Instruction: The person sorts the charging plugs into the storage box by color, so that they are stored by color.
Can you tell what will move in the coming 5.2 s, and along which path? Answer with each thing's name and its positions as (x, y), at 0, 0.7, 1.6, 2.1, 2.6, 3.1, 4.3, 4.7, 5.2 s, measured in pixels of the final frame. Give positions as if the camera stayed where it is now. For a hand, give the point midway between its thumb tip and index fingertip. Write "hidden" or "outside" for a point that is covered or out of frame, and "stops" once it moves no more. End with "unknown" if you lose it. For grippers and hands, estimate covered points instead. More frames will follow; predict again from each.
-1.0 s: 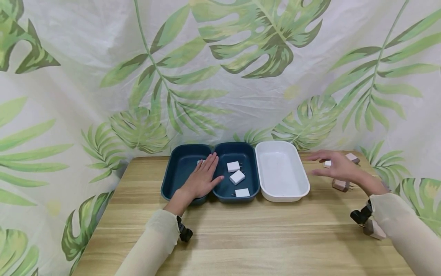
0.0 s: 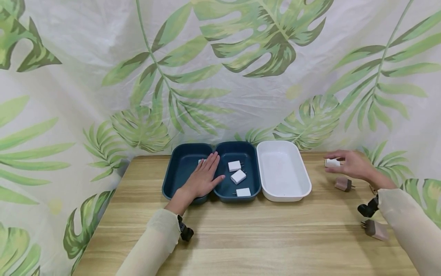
white charging plug: (332, 163) (333, 163) (332, 165) (334, 168) (333, 170) (332, 168) (325, 162) (322, 161) (313, 160)
right hand: (314, 163) (318, 163) (318, 165) (318, 168) (317, 169) (316, 168) (310, 162) (307, 161) (298, 160)

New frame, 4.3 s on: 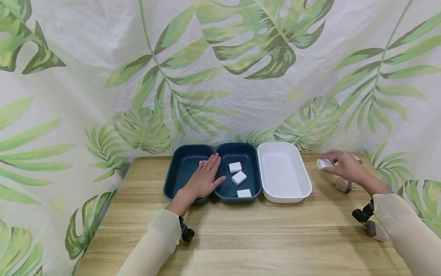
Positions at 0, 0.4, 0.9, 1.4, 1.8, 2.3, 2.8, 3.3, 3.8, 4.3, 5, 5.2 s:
white charging plug: (325, 163) (322, 162) (313, 161) (304, 162) (296, 165) (285, 166) (273, 169) (260, 170) (251, 174) (249, 175) (248, 177) (246, 184)
right hand: (310, 163) (307, 162) (299, 161) (290, 163) (282, 165) (272, 167) (260, 169) (247, 171) (238, 174) (236, 175) stops

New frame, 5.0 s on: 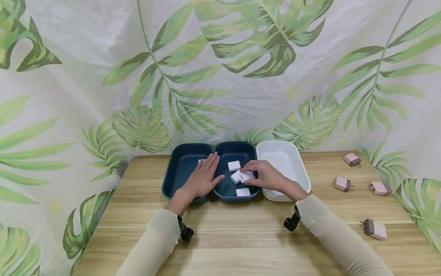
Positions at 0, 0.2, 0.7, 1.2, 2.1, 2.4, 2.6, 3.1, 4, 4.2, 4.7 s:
right hand: (234, 176) (235, 176) (241, 176) (257, 175) (287, 180) (297, 185) (303, 188) (318, 197) (343, 214) (349, 218) (357, 225)

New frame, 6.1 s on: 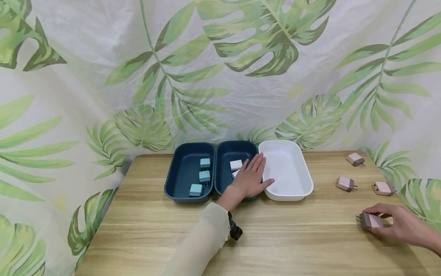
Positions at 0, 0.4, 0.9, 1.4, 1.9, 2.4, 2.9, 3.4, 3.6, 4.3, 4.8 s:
pink and grey charging plug: (371, 222) (362, 211) (350, 200) (331, 189) (317, 179) (305, 169) (296, 163) (289, 160) (287, 160) (279, 160) (277, 165)
right hand: (357, 220) (349, 211) (336, 200) (317, 189) (304, 179) (294, 168) (285, 163) (277, 160) (275, 159) (268, 159) (266, 158)

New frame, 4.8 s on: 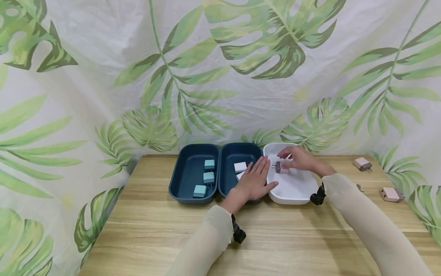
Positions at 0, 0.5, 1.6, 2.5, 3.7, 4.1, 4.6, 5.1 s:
pink and grey charging plug: (350, 189) (350, 189) (350, 189) (350, 189) (351, 187) (352, 187) (352, 184) (348, 179)
right hand: (271, 160) (275, 160) (301, 161) (329, 175) (339, 187) (339, 187) (338, 186) (334, 180)

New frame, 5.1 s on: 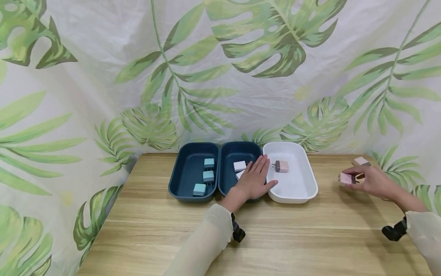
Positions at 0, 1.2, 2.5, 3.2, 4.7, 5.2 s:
pink and grey charging plug: (347, 179) (328, 172) (296, 170) (289, 172) (282, 178) (282, 178)
right hand: (334, 179) (315, 173) (284, 171) (277, 172) (285, 171) (298, 169)

